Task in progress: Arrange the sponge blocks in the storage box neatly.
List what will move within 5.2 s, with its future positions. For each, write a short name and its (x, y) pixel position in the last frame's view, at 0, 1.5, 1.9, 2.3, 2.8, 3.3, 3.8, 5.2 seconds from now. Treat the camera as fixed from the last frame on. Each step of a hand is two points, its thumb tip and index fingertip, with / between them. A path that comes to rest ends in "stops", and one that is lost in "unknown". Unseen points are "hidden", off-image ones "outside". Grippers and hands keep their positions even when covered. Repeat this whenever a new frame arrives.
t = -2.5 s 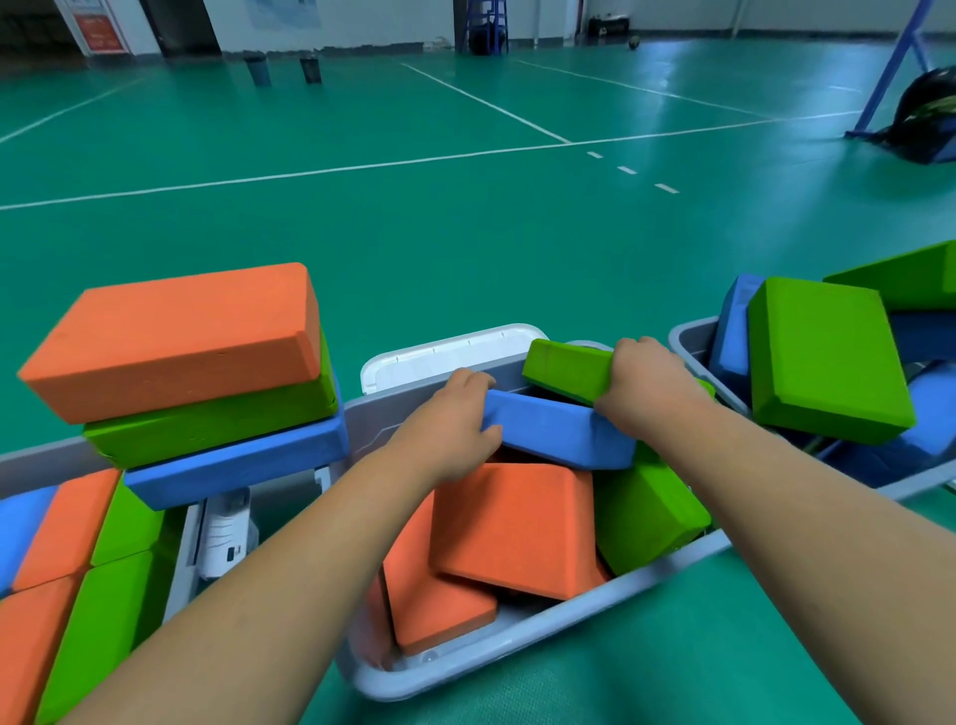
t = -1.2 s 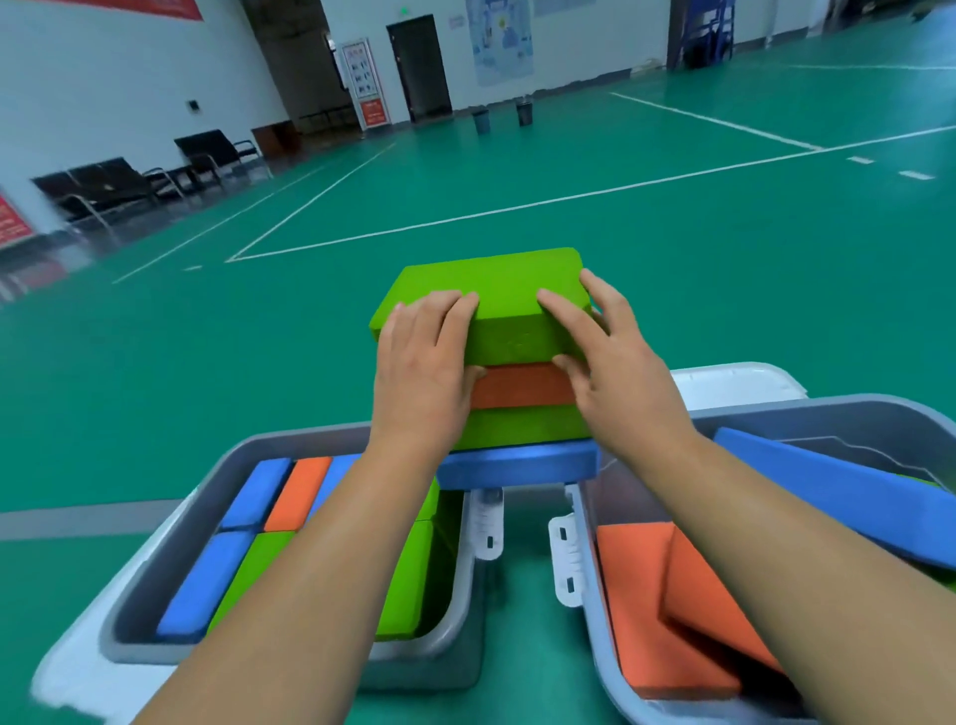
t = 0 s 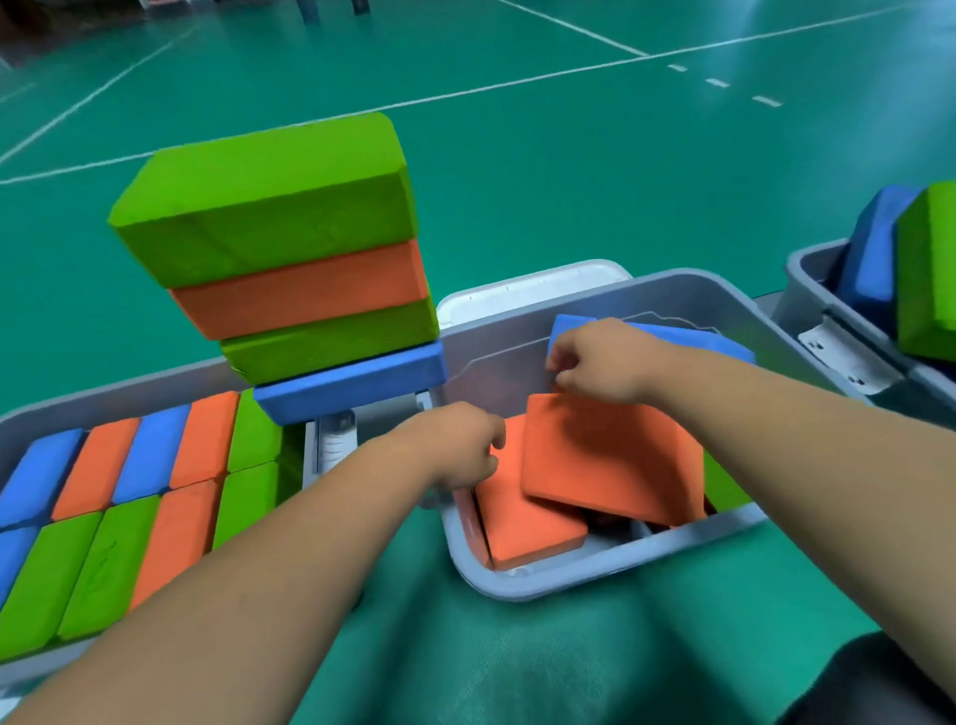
blue sponge block: (665, 341) (665, 341) (665, 341) (640, 414) (624, 422) (591, 388) stops
orange sponge block: (612, 456) (677, 333) (674, 351) (682, 321) (676, 343) (669, 362) stops
orange sponge block: hidden (614, 500) (614, 500) (614, 500) (614, 500) (585, 452) (527, 477) (527, 477)
left hand: (490, 456)/(500, 443) (545, 491)/(536, 460) (553, 480)/(561, 445) (579, 482)/(583, 421) (572, 470)/(572, 440) (496, 436)/(503, 430) (454, 498)/(459, 427) (454, 493)/(456, 426)
right hand: (564, 377)/(553, 366) (687, 331)/(705, 291) (687, 341)/(708, 299) (710, 309)/(745, 283) (673, 312)/(732, 278) (541, 375)/(554, 377) (505, 442)/(509, 439) (491, 475)/(502, 437)

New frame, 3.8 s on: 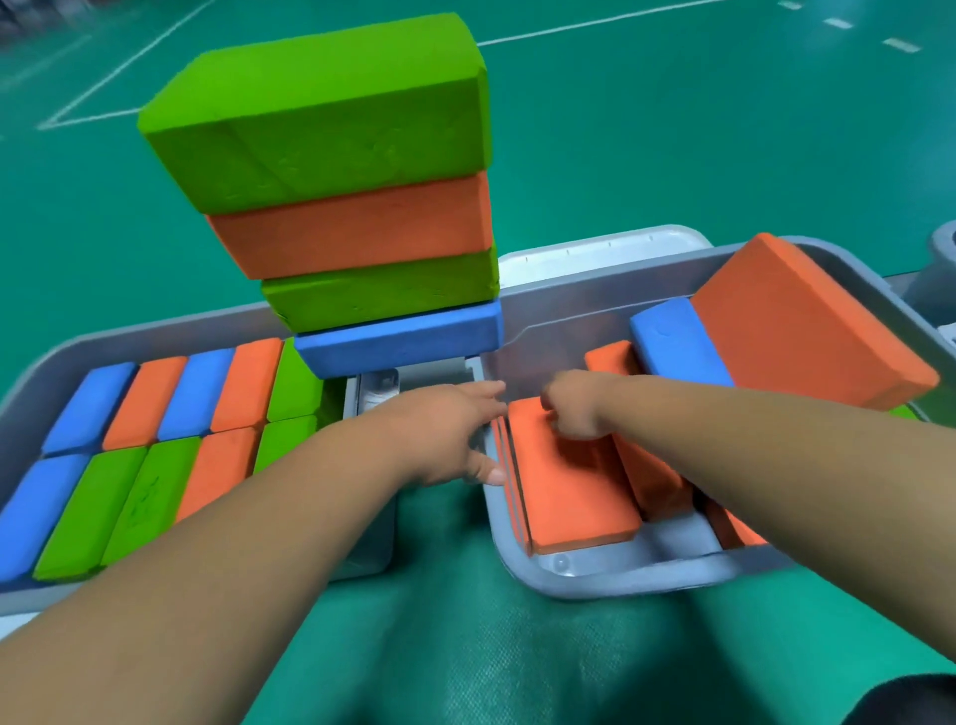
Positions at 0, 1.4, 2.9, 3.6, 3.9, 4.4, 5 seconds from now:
blue sponge block: (680, 348) (680, 348) (680, 348) (680, 348) (680, 348) (659, 450) (679, 416)
orange sponge block: (572, 475) (563, 487) (545, 464) (561, 502) (551, 492) stops
left hand: (499, 477)/(509, 399) (499, 471)/(505, 397) (501, 466)/(505, 397) (501, 471)/(503, 394) (500, 470)/(505, 395) (501, 470)/(505, 395) (491, 481)/(490, 423)
right hand: (556, 419)/(560, 416) (538, 454)/(553, 413) (527, 425)/(559, 380) (524, 463)/(561, 442) (563, 410)/(549, 403) (589, 397)/(581, 361) (651, 318)/(637, 294)

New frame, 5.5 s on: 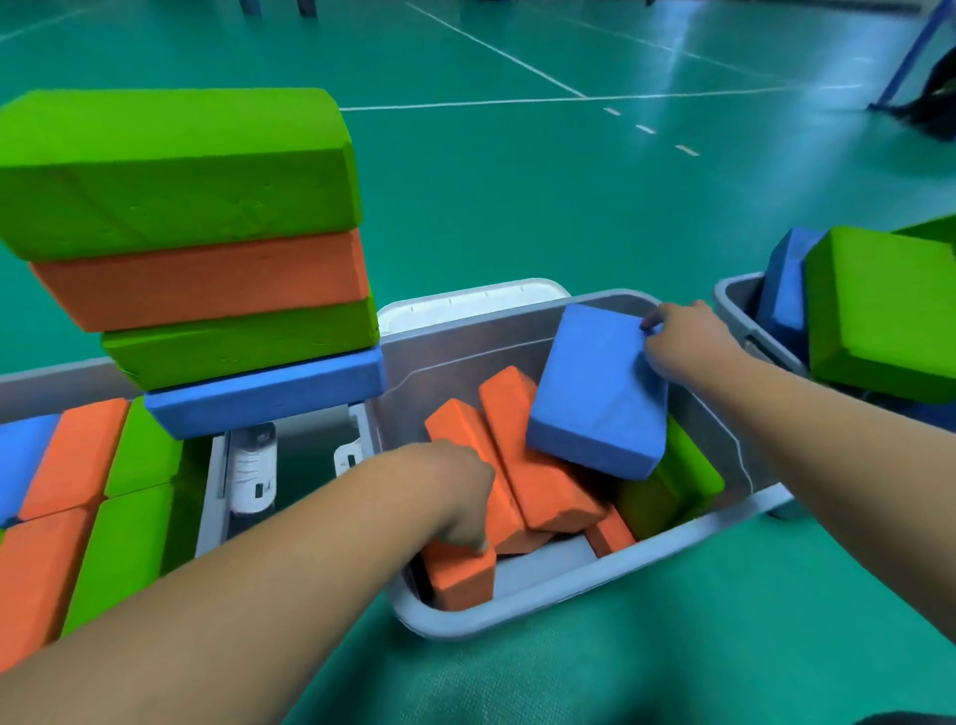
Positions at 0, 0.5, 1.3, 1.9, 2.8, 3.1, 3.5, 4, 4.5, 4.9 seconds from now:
blue sponge block: (600, 389) (521, 463) stops
orange sponge block: (457, 556) (457, 542) (460, 533) (454, 531) (464, 531) stops
orange sponge block: (481, 463) (481, 473) (496, 488) (510, 491) (461, 333) (433, 377) (430, 391) (422, 389) (425, 391) (432, 392)
left hand: (487, 543)/(473, 489) (440, 536)/(443, 478) (451, 602)/(443, 479) (450, 601)/(433, 495) (460, 575)/(444, 487) (449, 546)/(443, 480) (456, 545)/(454, 473) (457, 539)/(411, 403) (454, 538)/(426, 403) (464, 542)/(431, 402)
right hand: (656, 341)/(645, 333) (466, 411)/(455, 400) (440, 427)/(451, 382) (452, 421)/(482, 397) (481, 289)/(514, 254) (434, 363)/(475, 315) (433, 355)/(444, 343) (429, 376)/(422, 354) (439, 378)/(426, 359) (448, 394)/(436, 362)

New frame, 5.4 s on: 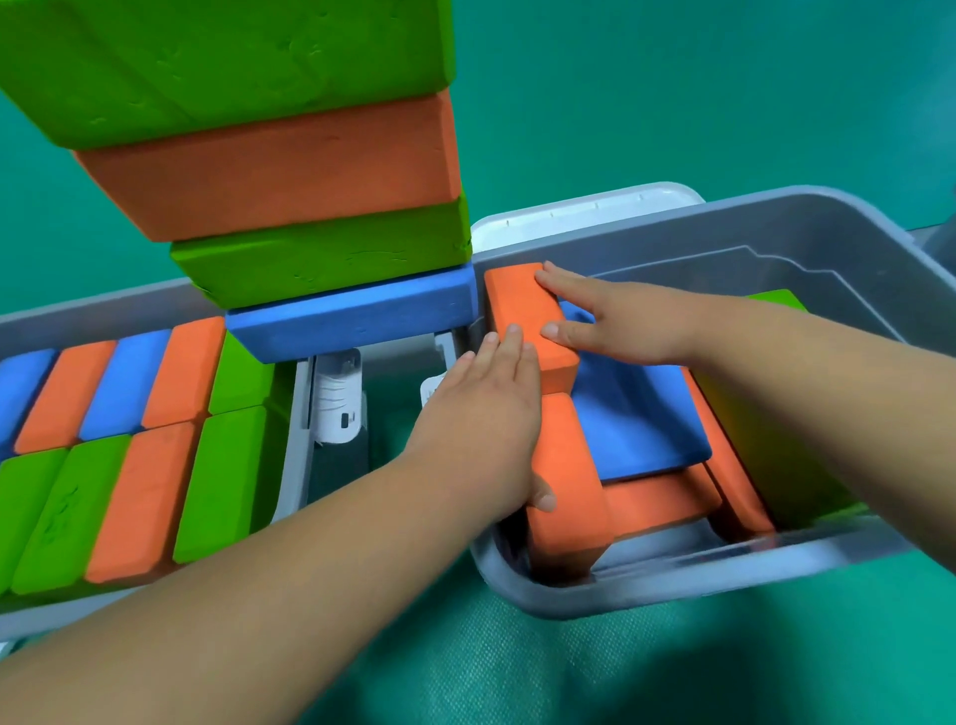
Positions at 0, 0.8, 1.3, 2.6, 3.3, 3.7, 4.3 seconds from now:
blue sponge block: (630, 407) (630, 407) (638, 407) (813, 420) (867, 378) stops
orange sponge block: (657, 501) (657, 501) (657, 501) (657, 501) (669, 471) (664, 458) (670, 453)
left hand: (552, 499)/(528, 332) (558, 508)/(522, 360) (551, 509)/(524, 361) (556, 512)/(526, 376) (554, 512)/(554, 370) (552, 507)/(551, 369) (556, 505)/(543, 370)
right hand: (550, 331)/(541, 270) (559, 348)/(566, 306) (629, 389)/(666, 390) (752, 372)/(784, 310) (610, 425)/(609, 366) (602, 434)/(623, 379) (604, 395)/(631, 331)

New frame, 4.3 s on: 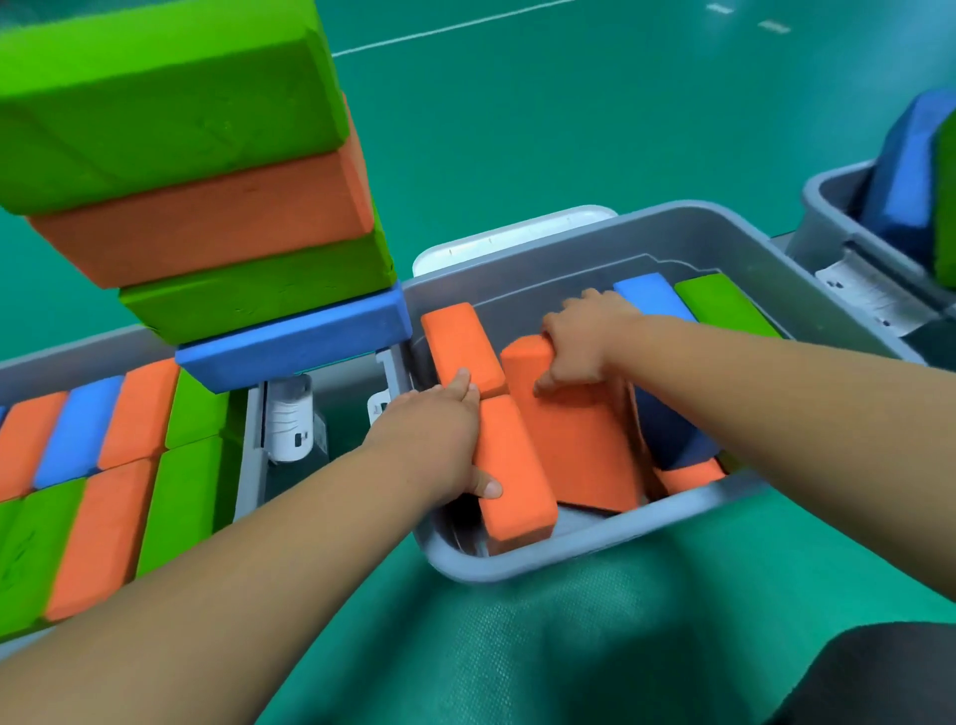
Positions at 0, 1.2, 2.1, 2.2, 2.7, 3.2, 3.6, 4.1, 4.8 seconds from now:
blue sponge block: (662, 366) (663, 390) (602, 311) (580, 295) (522, 272) (504, 346) (509, 343) (512, 331) (512, 331)
orange sponge block: (575, 426) (572, 454) stops
orange sponge block: (512, 471) (506, 471) (505, 472) (506, 473) (505, 473) (504, 475) (504, 475) (505, 478) (502, 497)
green sponge block: (726, 314) (726, 314) (726, 314) (726, 314) (726, 314) (726, 314) (726, 314) (726, 314) (729, 379)
left hand: (493, 489)/(474, 372) (494, 498)/(468, 389) (492, 497)/(467, 398) (494, 497)/(468, 408) (492, 496)/(467, 412) (492, 497)/(467, 416) (487, 499)/(494, 368) (479, 501)/(492, 406) (550, 490)/(553, 398)
right hand: (531, 390)/(553, 332) (599, 319)/(629, 291) (584, 247)/(625, 199) (573, 235)/(612, 184) (538, 264)/(576, 199) (529, 350)/(533, 325) (539, 370)/(533, 325) (546, 363)/(553, 319) (650, 335)/(663, 265)

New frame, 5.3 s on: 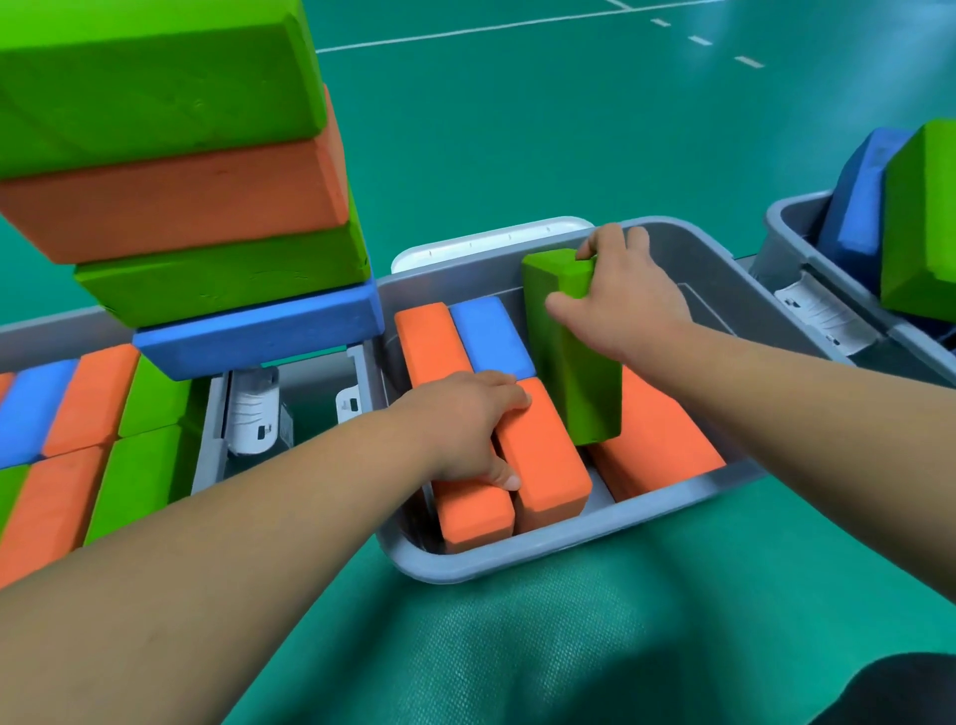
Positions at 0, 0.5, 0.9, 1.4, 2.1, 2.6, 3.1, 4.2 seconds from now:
orange sponge block: (654, 441) (654, 441) (654, 441) (654, 441) (652, 432) (650, 431) (657, 414) (575, 430)
green sponge block: (574, 347) (523, 340) (534, 342) (540, 339) (535, 333) stops
left hand: (514, 483)/(527, 391) (509, 483)/(518, 393) (519, 477)/(518, 400) (547, 406)/(536, 352) (548, 408)/(539, 350) (544, 412)/(535, 354) (544, 419)/(527, 366) (528, 421)/(520, 350)
right hand: (558, 296)/(589, 260) (535, 338)/(561, 347) (558, 312)/(547, 339) (552, 333)/(557, 318) (591, 402)/(587, 359) (613, 394)/(605, 366) (613, 395)/(627, 344) (556, 387)/(602, 352)

